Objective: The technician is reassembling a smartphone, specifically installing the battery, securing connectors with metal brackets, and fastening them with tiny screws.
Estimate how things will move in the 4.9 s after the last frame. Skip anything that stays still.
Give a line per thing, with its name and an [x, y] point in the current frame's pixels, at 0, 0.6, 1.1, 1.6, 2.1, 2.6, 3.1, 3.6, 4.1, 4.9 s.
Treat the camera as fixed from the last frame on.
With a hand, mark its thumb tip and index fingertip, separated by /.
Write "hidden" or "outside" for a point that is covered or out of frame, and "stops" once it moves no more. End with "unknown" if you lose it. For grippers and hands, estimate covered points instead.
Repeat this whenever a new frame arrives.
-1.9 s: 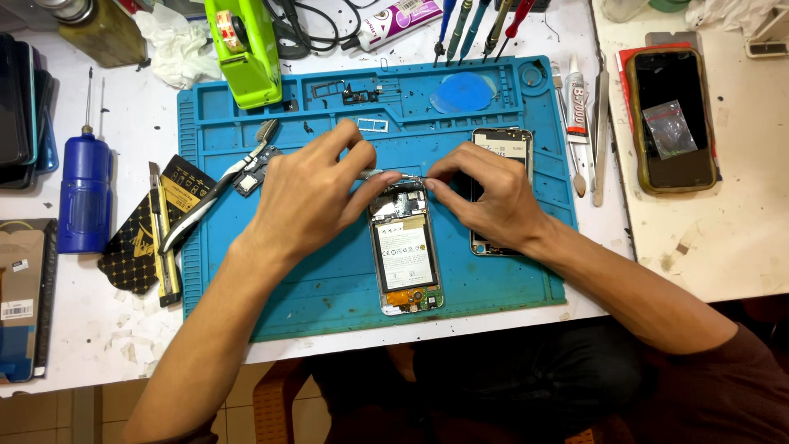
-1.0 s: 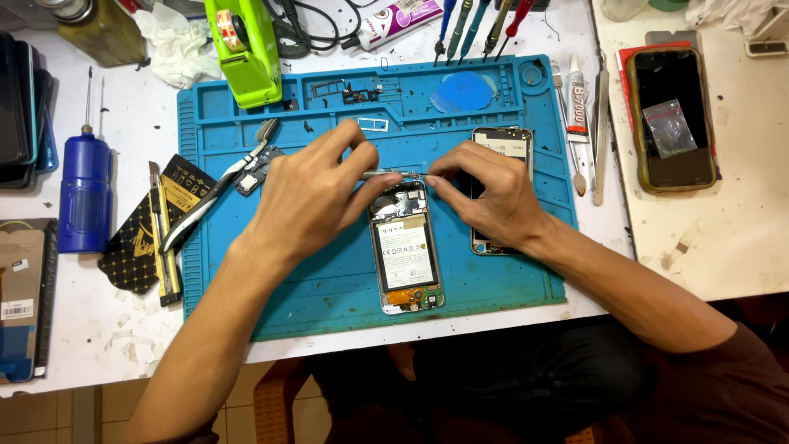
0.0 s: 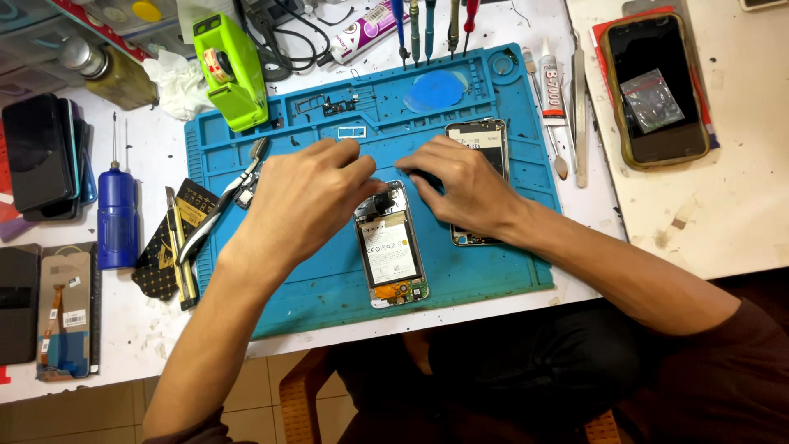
silver precision screwdriver: hidden hidden [356, 178] [296, 171] [347, 186] [317, 167] [301, 209] [339, 235] stops
left hand: [383, 184]/[350, 184] [384, 184]/[382, 171] [359, 167]/[345, 169] [301, 173]/[296, 169] [345, 190]/[337, 182] [316, 169]/[304, 168] [292, 215]/[280, 225] [330, 183]/[329, 174] [318, 176]/[320, 174] [324, 169]/[321, 167]
right hand: [411, 176]/[395, 164] [412, 179]/[399, 172] [411, 178]/[399, 175] [407, 170]/[398, 162] [393, 181]/[386, 181] [406, 170]/[399, 171] [398, 185]/[393, 180] [393, 186]/[398, 182] [391, 185]/[404, 184] [399, 185]/[399, 181]

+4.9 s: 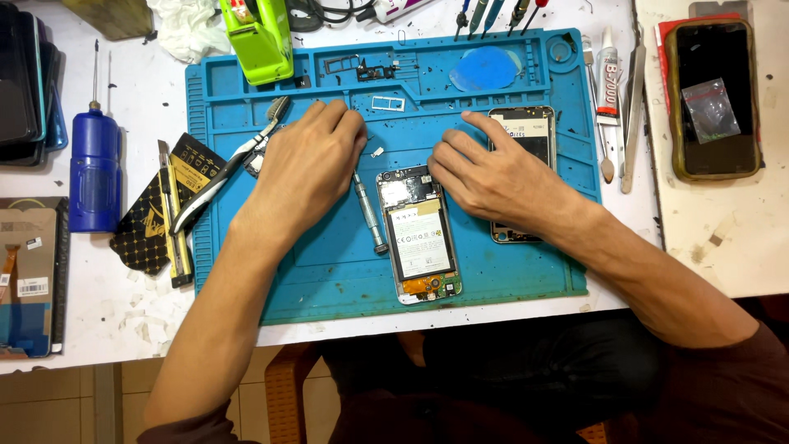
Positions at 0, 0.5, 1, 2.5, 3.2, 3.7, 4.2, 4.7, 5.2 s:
left hand: [360, 139]/[357, 137] [372, 152]/[376, 151] [374, 151]/[378, 153] [372, 157]/[373, 159] [366, 158]/[370, 152] [363, 160]/[374, 155] [375, 152]/[376, 151] [369, 156]/[378, 148] [378, 145]/[379, 145]
right hand: [442, 167]/[442, 163] [440, 168]/[440, 165] [434, 172]/[432, 166] [430, 172]/[437, 164] [430, 167]/[437, 163] [430, 168]/[438, 164] [432, 171]/[440, 167] [434, 172]/[437, 165] [418, 152]/[418, 146]

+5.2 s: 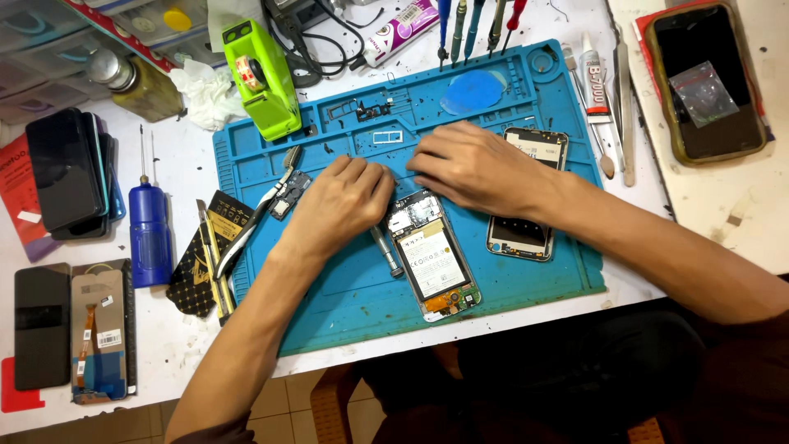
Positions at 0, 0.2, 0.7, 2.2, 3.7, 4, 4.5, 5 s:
tiny metal bracket: [393, 184] [393, 184] hidden hidden [423, 191] [424, 192] [434, 187] [426, 192]
left hand: [381, 177]/[383, 177] [373, 171]/[373, 171] [370, 165]/[366, 168] [405, 199]/[401, 200] [416, 197]/[416, 199] [416, 193]/[417, 194] [423, 192]/[434, 194] [413, 181]/[418, 180]
right hand: [418, 179]/[417, 173] [404, 180]/[400, 172] [396, 179]/[393, 179] [422, 196]/[422, 193] [431, 188]/[429, 188] [430, 193]/[425, 190] [441, 191]/[436, 191] [438, 187]/[435, 189]

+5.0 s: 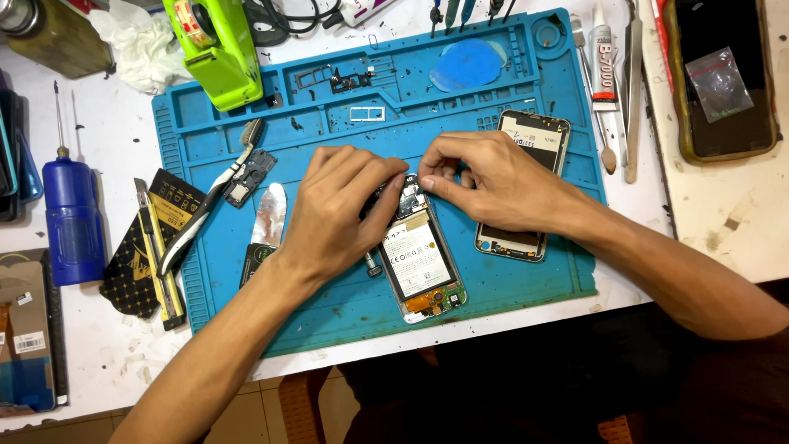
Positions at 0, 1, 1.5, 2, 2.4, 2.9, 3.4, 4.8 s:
yellow utility knife: [158, 257] [158, 257] [158, 257] [158, 257] [158, 257] [158, 257] [139, 251] [373, 211]
left hand: [402, 172]/[407, 172] [396, 191]/[398, 182] [383, 190]/[394, 185] [402, 186]/[404, 179] [334, 144]/[343, 142] [148, 237]/[136, 207] [157, 233]/[131, 226] [329, 225]/[371, 168]
right hand: [429, 179]/[425, 181] [422, 186]/[418, 183] [425, 187]/[423, 180] [428, 188]/[428, 184] [425, 188]/[423, 182] [419, 199]/[413, 184] [425, 196]/[420, 181] [425, 194]/[425, 185]

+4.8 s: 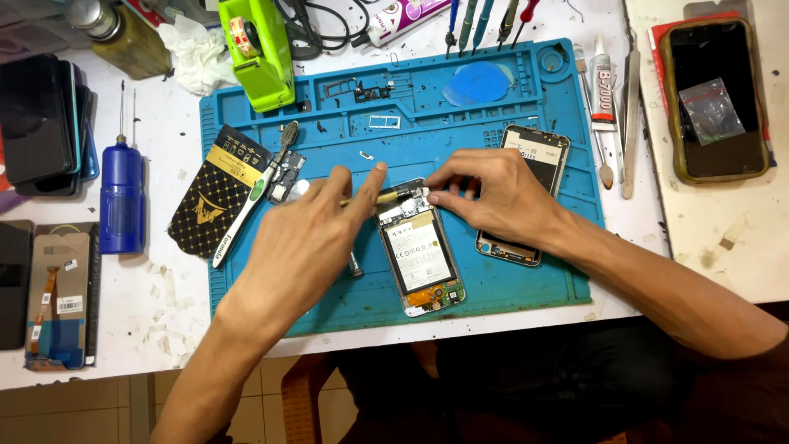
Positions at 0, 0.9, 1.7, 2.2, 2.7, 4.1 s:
yellow utility knife: [376, 202] [368, 226] [368, 233] [367, 233] [368, 233] [161, 267]
left hand: [338, 218]/[379, 169] [358, 241]/[390, 192] [356, 260]/[387, 195] [358, 262]/[387, 195] [357, 263]/[387, 194] [169, 263]/[149, 240]

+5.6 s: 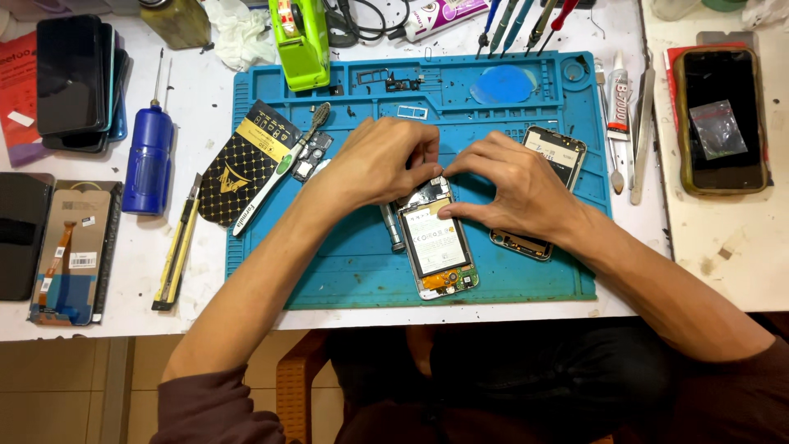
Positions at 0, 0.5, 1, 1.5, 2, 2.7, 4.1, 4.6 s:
silver precision screwdriver: [390, 222] [390, 222] [385, 210] [369, 185] [423, 130] [434, 150] [432, 151] [439, 157]
left hand: [436, 169]/[428, 170] [391, 136]/[383, 148] [393, 203]/[338, 221] [385, 186]/[350, 199] [420, 132]/[414, 147] [436, 142]/[420, 151] [434, 134]/[417, 153] [444, 140]/[426, 146]
right hand: [440, 209]/[446, 175] [441, 214]/[444, 179] [445, 232]/[447, 189] [458, 263]/[449, 191] [477, 185]/[475, 161] [484, 162]/[478, 151] [482, 158]/[474, 155] [486, 160]/[478, 160]

